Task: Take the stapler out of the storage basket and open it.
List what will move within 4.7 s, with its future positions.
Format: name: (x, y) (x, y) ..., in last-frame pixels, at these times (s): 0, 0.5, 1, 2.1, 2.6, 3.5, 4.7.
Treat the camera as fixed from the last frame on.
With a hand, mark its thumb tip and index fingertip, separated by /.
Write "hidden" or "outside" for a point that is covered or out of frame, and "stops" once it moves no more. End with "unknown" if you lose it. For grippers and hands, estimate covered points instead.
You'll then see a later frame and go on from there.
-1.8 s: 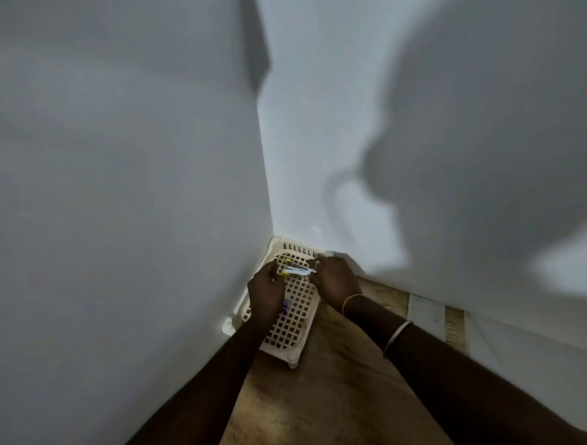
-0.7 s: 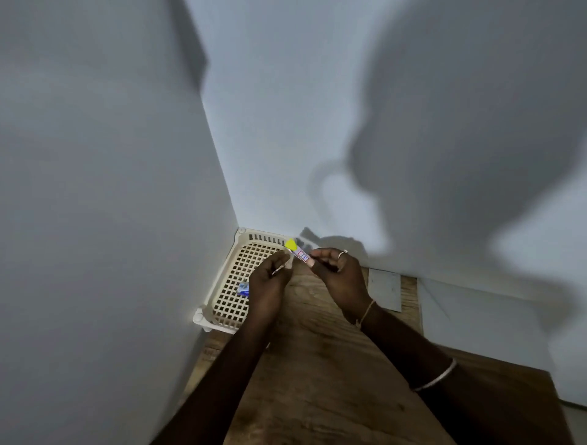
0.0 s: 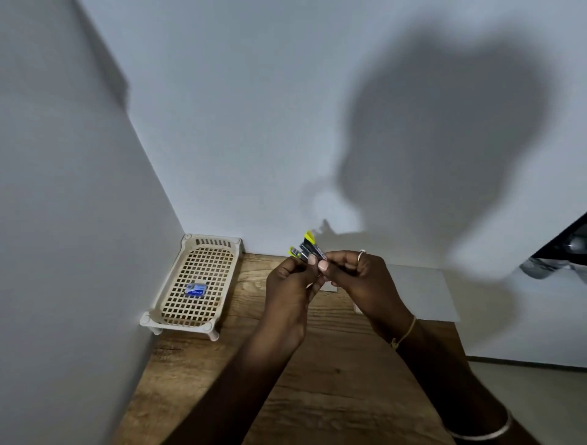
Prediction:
small metal stapler with yellow tips: (309, 250) (337, 247) (333, 235) (323, 262) (326, 276) (320, 265) (337, 289)
left hand: (318, 261)/(323, 258) (315, 240)/(317, 238) (303, 225)/(306, 223) (300, 236)/(313, 236) (306, 250)/(317, 251) (300, 252)/(305, 236) (315, 291)/(311, 279)
right hand: (322, 263)/(318, 257) (350, 246)/(345, 236) (352, 243)/(349, 227) (314, 230)/(289, 225) (313, 244)/(298, 238) (332, 244)/(331, 248) (354, 294)/(351, 283)

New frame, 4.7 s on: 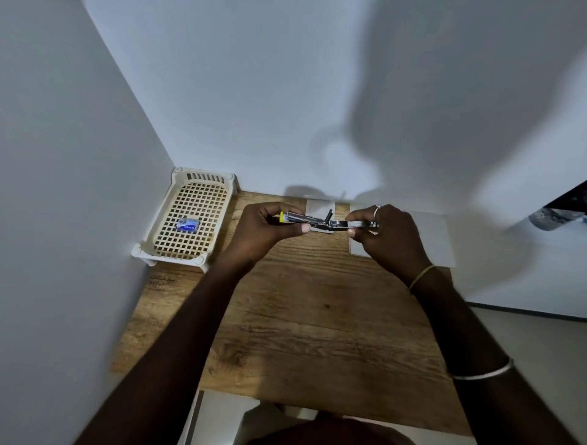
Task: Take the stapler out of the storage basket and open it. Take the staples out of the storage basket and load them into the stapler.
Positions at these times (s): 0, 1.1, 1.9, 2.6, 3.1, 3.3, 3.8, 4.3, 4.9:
small metal stapler with yellow tips: (328, 224) (322, 293) stops
small blue staple box: (187, 225) (187, 225) (187, 225) (187, 225) (187, 225) (186, 224) (198, 219) (250, 218) (287, 230)
left hand: (307, 227)/(303, 215) (305, 297)/(304, 285) (303, 299)/(304, 286) (238, 235)/(237, 227) (169, 231)/(169, 216) (170, 229)/(176, 222) (187, 227)/(183, 210) (244, 227)/(237, 214) (278, 236)/(271, 230)
right hand: (348, 233)/(346, 222) (340, 300)/(337, 292) (338, 299)/(336, 291) (280, 240)/(286, 231) (195, 228)/(199, 211) (191, 230)/(199, 213) (205, 224)/(207, 202) (252, 229)/(265, 201) (299, 243)/(314, 214)

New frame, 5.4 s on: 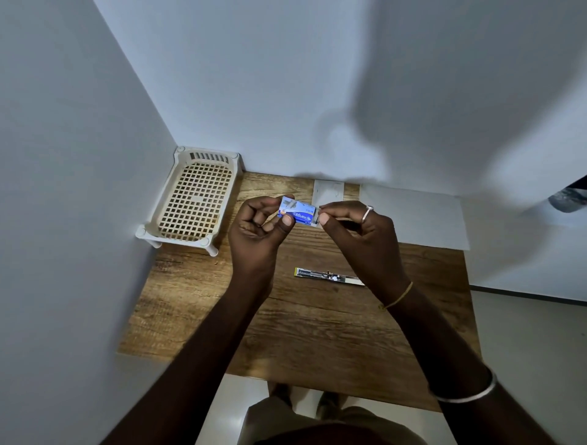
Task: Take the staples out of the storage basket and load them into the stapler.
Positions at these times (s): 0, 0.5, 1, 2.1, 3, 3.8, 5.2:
small metal stapler with yellow tips: (330, 277) (330, 277) (330, 277) (330, 277) (330, 277) (330, 277) (312, 275)
small blue staple box: (298, 211) (301, 214) (302, 222) (284, 257) (255, 302) hidden (254, 303)
left hand: (290, 216)/(277, 204) (293, 219)/(281, 207) (293, 227)/(282, 214) (279, 267)/(269, 250) (272, 308)/(249, 312) (275, 275)/(274, 261) (308, 260)/(309, 259)
right hand: (325, 218)/(322, 214) (329, 224)/(325, 221) (325, 228)/(325, 225) (315, 261)/(312, 256) (264, 293)/(264, 288) (290, 277)/(289, 276) (317, 270)/(320, 265)

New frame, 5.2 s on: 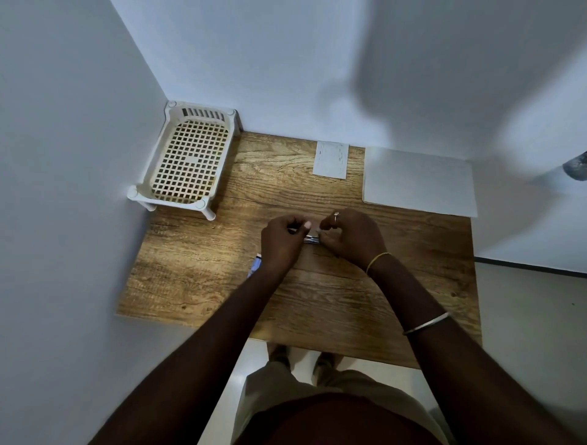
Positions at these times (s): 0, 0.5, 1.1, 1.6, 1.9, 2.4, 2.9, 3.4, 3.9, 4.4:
small metal stapler with yellow tips: (313, 239) (302, 237) (300, 234) (306, 233) (310, 218) (317, 158) (310, 101) (273, 101) (265, 101) (262, 113)
left hand: (309, 224)/(310, 224) (304, 250)/(304, 228) (303, 244)/(303, 231) (303, 244)/(303, 228) (308, 229)/(305, 219) (303, 173)/(307, 165) (300, 145)/(302, 134) (298, 153)/(301, 144) (293, 150)/(293, 140) (307, 158)/(301, 146)
right hand: (319, 234)/(322, 230) (313, 239)/(317, 236) (313, 238)/(317, 239) (319, 242)/(318, 237) (320, 232)/(319, 225) (327, 179)/(325, 171) (326, 153)/(323, 145) (322, 159)/(307, 145) (326, 143)/(332, 131) (317, 153)/(310, 147)

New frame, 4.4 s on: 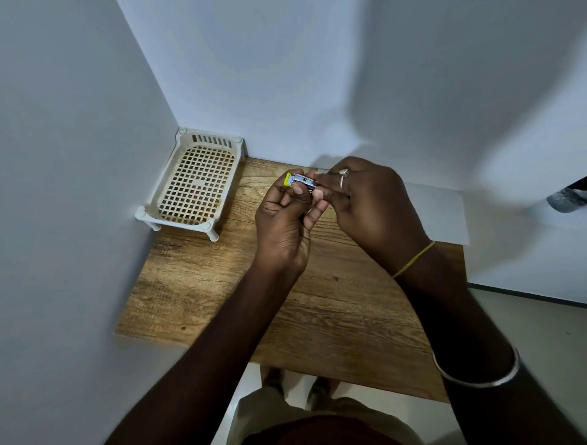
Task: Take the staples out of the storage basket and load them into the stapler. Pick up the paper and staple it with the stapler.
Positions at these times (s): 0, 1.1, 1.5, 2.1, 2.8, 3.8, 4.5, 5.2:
small metal stapler with yellow tips: (308, 183) (341, 162) (327, 160) (339, 162) (345, 153) (355, 219) (347, 269) (346, 268)
left hand: (312, 189)/(307, 178) (306, 168)/(299, 152) (316, 169)/(313, 156) (319, 164)/(318, 156) (335, 155)/(340, 152) (345, 233)/(345, 203) (338, 280)/(339, 256) (341, 266)/(332, 241)
right hand: (322, 185)/(316, 179) (352, 150)/(386, 100) (334, 162)/(350, 141) (336, 181)/(343, 138) (363, 169)/(356, 147) (363, 230)/(360, 211) (352, 277)/(350, 266) (353, 259)/(356, 248)

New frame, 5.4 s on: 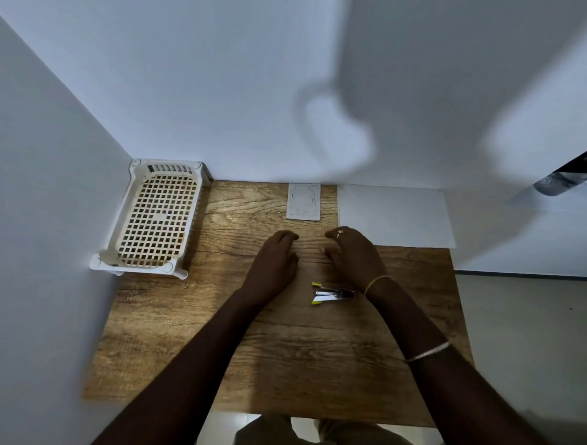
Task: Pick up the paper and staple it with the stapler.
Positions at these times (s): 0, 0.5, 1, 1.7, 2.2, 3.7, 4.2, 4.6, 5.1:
small metal stapler with yellow tips: (330, 294) (330, 294) (330, 294) (330, 294) (330, 294) (330, 294) (324, 295) (325, 283) (301, 267)
small white paper: (304, 202) (304, 198) (303, 213) (302, 239) (303, 242) (286, 210) (275, 216) (276, 214) (273, 205)
left hand: (295, 257)/(296, 237) (299, 237)/(297, 212) (295, 255)/(297, 227) (278, 256)/(276, 236) (284, 255)/(283, 243) (282, 219)/(282, 214) (274, 223)/(273, 218) (275, 221)/(275, 217) (274, 214)/(272, 209)
right hand: (325, 249)/(326, 234) (307, 236)/(310, 216) (313, 247)/(312, 235) (326, 249)/(326, 246) (317, 256)/(320, 251) (337, 231)/(335, 229) (322, 305)/(321, 281) (315, 289)/(318, 282) (300, 257)/(292, 256)

